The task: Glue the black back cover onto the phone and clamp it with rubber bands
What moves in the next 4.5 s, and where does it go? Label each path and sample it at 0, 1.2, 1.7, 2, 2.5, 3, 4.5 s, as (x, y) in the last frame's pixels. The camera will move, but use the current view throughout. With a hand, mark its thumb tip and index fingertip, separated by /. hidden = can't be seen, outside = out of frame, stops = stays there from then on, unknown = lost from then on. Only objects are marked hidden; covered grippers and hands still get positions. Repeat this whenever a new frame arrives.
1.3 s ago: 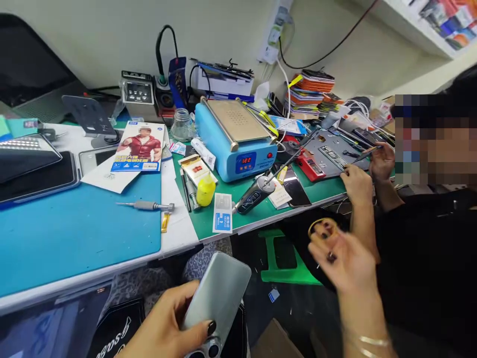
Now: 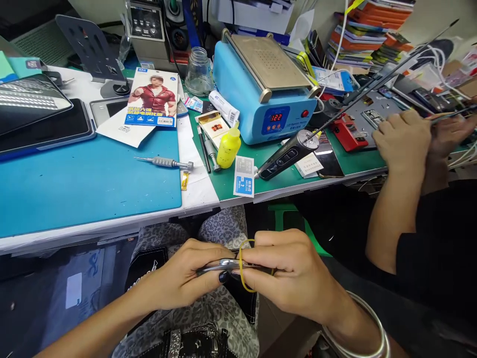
silver smartphone: (226, 266) (198, 287) (233, 313) (251, 293) (271, 269) (267, 291) (251, 293)
yellow rubber band: (244, 266) hidden hidden (217, 305) (306, 270) (295, 311) (244, 295)
left hand: (228, 271)/(239, 278) (192, 252)/(199, 258) (231, 314)/(222, 326) unknown

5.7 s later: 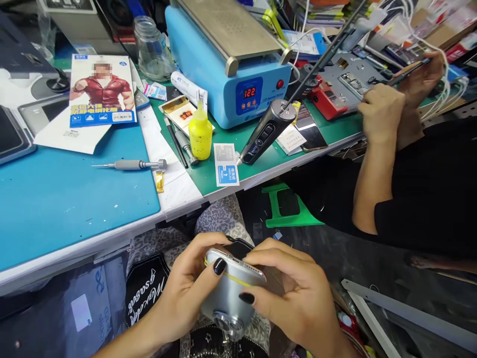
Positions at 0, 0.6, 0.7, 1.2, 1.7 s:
silver smartphone: (232, 293) (238, 307) (237, 305) (223, 290) (236, 287)
yellow rubber band: (235, 279) (234, 277) (241, 275) (222, 264) (227, 277)
left hand: (218, 262)/(225, 247) (223, 255)/(220, 257) (217, 249)/(216, 249) (200, 239)/(198, 236) (209, 282)/(217, 261)
right hand: (242, 282)/(240, 273) (249, 271)/(243, 262) (241, 284)/(242, 257) (237, 299)/(247, 302) (254, 278)/(257, 299)

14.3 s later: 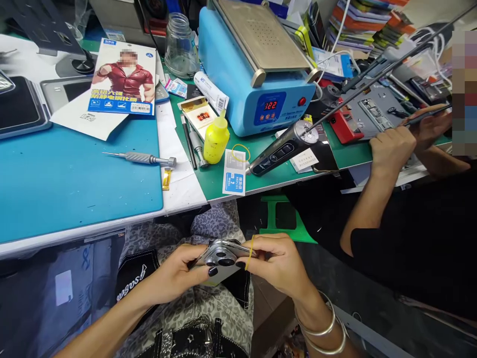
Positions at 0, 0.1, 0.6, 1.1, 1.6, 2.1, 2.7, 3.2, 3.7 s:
silver smartphone: (221, 261) (219, 262) (217, 267) (216, 277) (211, 275) (208, 282) (208, 286) (174, 295) (179, 298)
yellow rubber band: hidden hidden hidden hidden hidden hidden hidden (163, 333) (172, 337)
yellow rubber band: (251, 252) (249, 254) (244, 261) (239, 269) (235, 265) (236, 264) (225, 282) (231, 284) hidden
left hand: (215, 266)/(214, 274) (215, 268)/(218, 265) (218, 255)/(218, 262) (208, 281)/(214, 273) (208, 275)/(212, 271) (214, 271)/(216, 273) (211, 285)/(219, 287) (175, 249)/(179, 249) (175, 250)/(176, 252)
right hand: (235, 258)/(235, 259) (235, 257)/(237, 264) (238, 262)/(247, 279) (226, 277)/(225, 276) (227, 272)/(216, 275) (227, 268)/(224, 275) (211, 308)/(223, 274) outside unknown

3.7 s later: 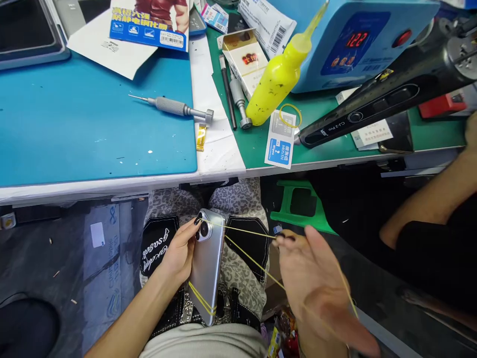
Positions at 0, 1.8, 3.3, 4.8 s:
silver smartphone: (206, 266) (254, 240) (243, 257) (245, 282)
yellow rubber band: (201, 299) (231, 228) hidden (228, 319)
yellow rubber band: hidden (287, 252) (243, 268) (257, 268)
left hand: (203, 220)/(203, 222) (280, 279)/(288, 268) (234, 267)/(238, 241) (250, 256)/(249, 266)

